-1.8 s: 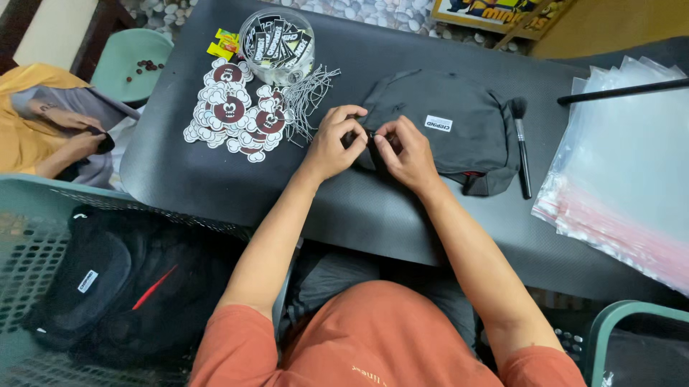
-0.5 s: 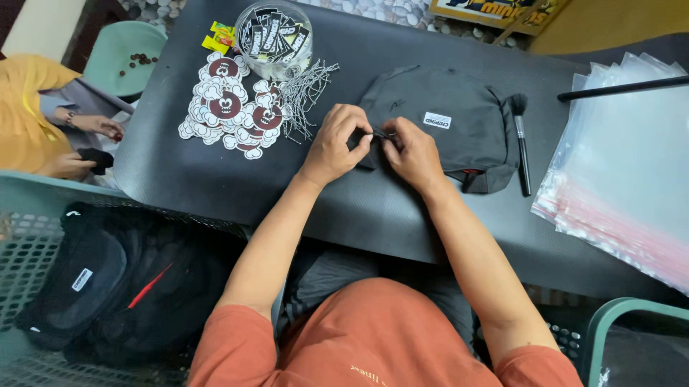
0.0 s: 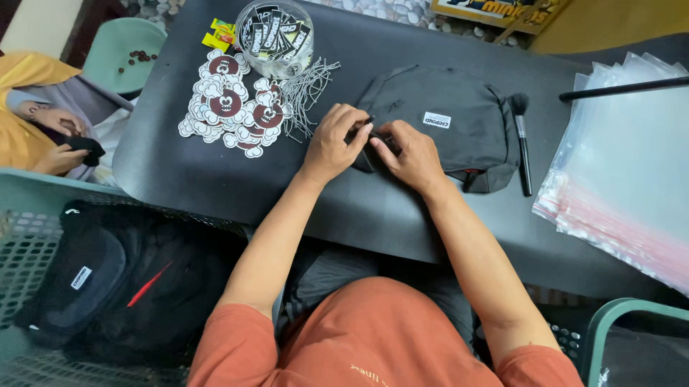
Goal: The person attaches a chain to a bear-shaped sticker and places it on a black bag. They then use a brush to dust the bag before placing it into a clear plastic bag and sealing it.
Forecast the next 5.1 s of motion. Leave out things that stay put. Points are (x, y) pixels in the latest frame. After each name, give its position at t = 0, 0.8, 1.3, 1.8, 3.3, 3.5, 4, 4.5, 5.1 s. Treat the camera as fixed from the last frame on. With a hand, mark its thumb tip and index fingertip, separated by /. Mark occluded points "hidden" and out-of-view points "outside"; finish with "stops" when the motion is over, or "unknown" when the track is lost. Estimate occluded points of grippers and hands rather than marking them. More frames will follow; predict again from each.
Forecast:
right hand: (374, 142)/(379, 132) (366, 144)/(371, 126) (374, 134)/(381, 126) (370, 131)/(373, 122) (386, 128)/(387, 121) (386, 128)/(386, 123) (380, 132)/(379, 127) (377, 133)/(380, 132) (374, 132)/(379, 132)

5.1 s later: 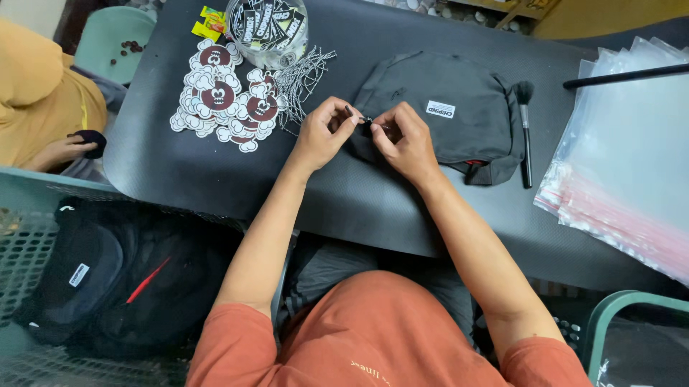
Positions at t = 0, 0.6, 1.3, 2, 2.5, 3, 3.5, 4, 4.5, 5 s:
left hand: (357, 120)/(356, 115) (358, 121)/(356, 116) (360, 125)/(358, 121) (363, 128)/(359, 123) (362, 129)/(357, 124) (373, 125)/(369, 122) (376, 103)/(376, 102) (379, 94)/(380, 96) (384, 106)/(384, 105) (383, 110)/(384, 108)
right hand: (371, 124)/(377, 125) (371, 124)/(376, 124) (368, 124)/(375, 122) (368, 129)/(371, 117) (374, 127)/(375, 121) (379, 120)/(380, 118) (392, 123)/(384, 116) (395, 102)/(390, 92) (389, 104)/(387, 87) (389, 105)/(387, 96)

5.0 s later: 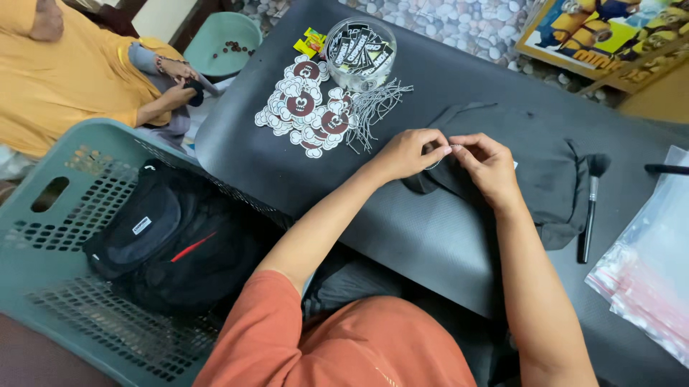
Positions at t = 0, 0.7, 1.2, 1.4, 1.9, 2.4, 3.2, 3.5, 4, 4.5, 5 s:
thin silver ball chain: (437, 160) (430, 161) (431, 161) (431, 161) (431, 161) (432, 165) (430, 168) stops
brown and white bear-shaped sticker: (299, 103) (299, 103) (299, 105) (301, 105) (415, 124) (460, 151) (458, 156) (457, 154) (474, 129) (462, 134) (456, 138)
left hand: (446, 151)/(446, 149) (323, 113)/(287, 79) (307, 108)/(282, 90) (295, 91)/(282, 87) (395, 123)/(392, 118) (448, 148)/(443, 142) (445, 152)/(441, 149) (443, 151)/(438, 148) (434, 142)/(432, 139) (434, 143)/(434, 135) (435, 149)/(436, 144)
right hand: (453, 148)/(453, 139) (447, 152)/(447, 144) (449, 152)/(448, 144) (449, 151)/(448, 144) (448, 153)/(446, 147) (447, 157)/(455, 156) (446, 158)/(451, 152) (449, 155)/(453, 141) (475, 134)/(475, 131) (468, 139)/(476, 118) (463, 142)/(468, 119)

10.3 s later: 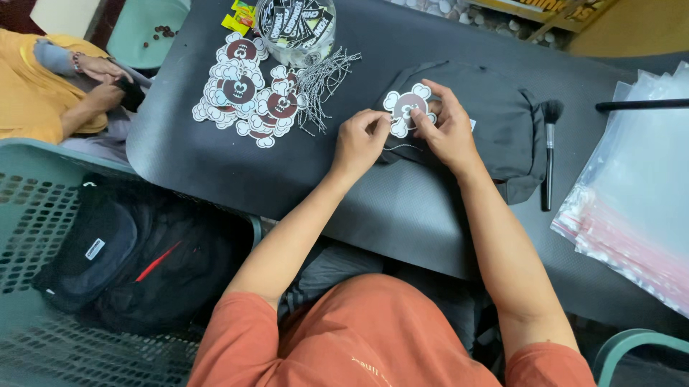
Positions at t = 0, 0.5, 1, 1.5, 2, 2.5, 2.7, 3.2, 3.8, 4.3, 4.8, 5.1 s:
thin silver ball chain: (394, 147) (392, 147) (389, 146) (390, 147) (393, 127) (395, 141) (396, 147) (408, 143) (400, 143) (412, 137) (414, 128) (419, 127)
brown and white bear-shaped sticker: (408, 110) (406, 109) (403, 105) (404, 106) (405, 105) (402, 106) (402, 111) (412, 111) (406, 120) (402, 132) (405, 135) (407, 136)
left hand: (388, 118)/(390, 122) (389, 116)/(390, 127) (390, 116)/(391, 125) (393, 117)/(391, 124) (393, 119)/(392, 128) (391, 118)/(388, 123) (388, 118)/(379, 104) (405, 123)/(405, 119) (400, 119)/(395, 115) (412, 127)/(414, 111) (410, 121)/(409, 116) (412, 124)/(410, 122)
right hand: (415, 113)/(424, 82) (412, 113)/(430, 77) (390, 125)/(395, 117) (393, 120)/(400, 121) (395, 122)/(402, 121) (408, 118)/(414, 117) (420, 110)/(422, 115) (414, 116)/(418, 117) (408, 150)/(414, 144) (421, 135)/(418, 125) (426, 125)/(427, 117) (429, 126)/(435, 110)

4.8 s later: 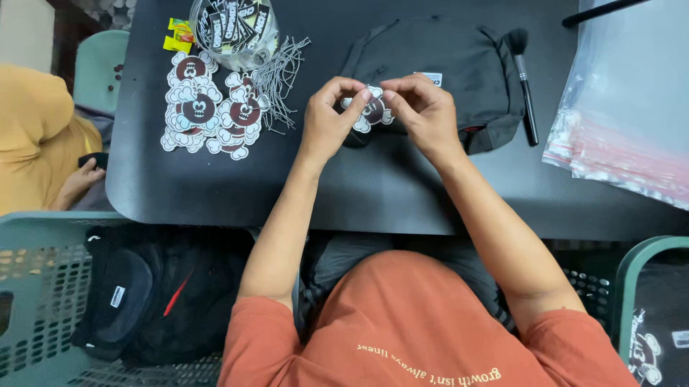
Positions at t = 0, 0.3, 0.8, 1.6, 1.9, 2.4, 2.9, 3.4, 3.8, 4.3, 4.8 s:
thin silver ball chain: (376, 99) (380, 96) (373, 90) (378, 89) (377, 93) (380, 93) (380, 102) (385, 109) (385, 104) (359, 98) (360, 107)
brown and white bear-shaped sticker: (368, 109) (370, 109) (368, 110) (373, 111) (373, 113) (371, 111) (373, 110) (369, 103) (367, 95) (363, 97) (359, 98)
left hand: (369, 93)/(367, 88) (371, 95)/(370, 94) (367, 86)/(366, 85) (375, 94)/(376, 96) (376, 99)/(378, 96) (379, 102)/(380, 97) (380, 105)/(380, 104) (374, 106)/(374, 102) (368, 103)/(364, 99) (358, 103)/(353, 101) (360, 103)/(353, 100)
right hand: (386, 92)/(386, 84) (389, 93)/(391, 74) (381, 97)/(384, 78) (391, 87)/(387, 71) (382, 96)/(380, 87) (385, 91)/(385, 90) (386, 108)/(386, 99) (396, 111)/(393, 113) (394, 116)/(379, 101) (368, 113)/(354, 93) (364, 113)/(353, 98)

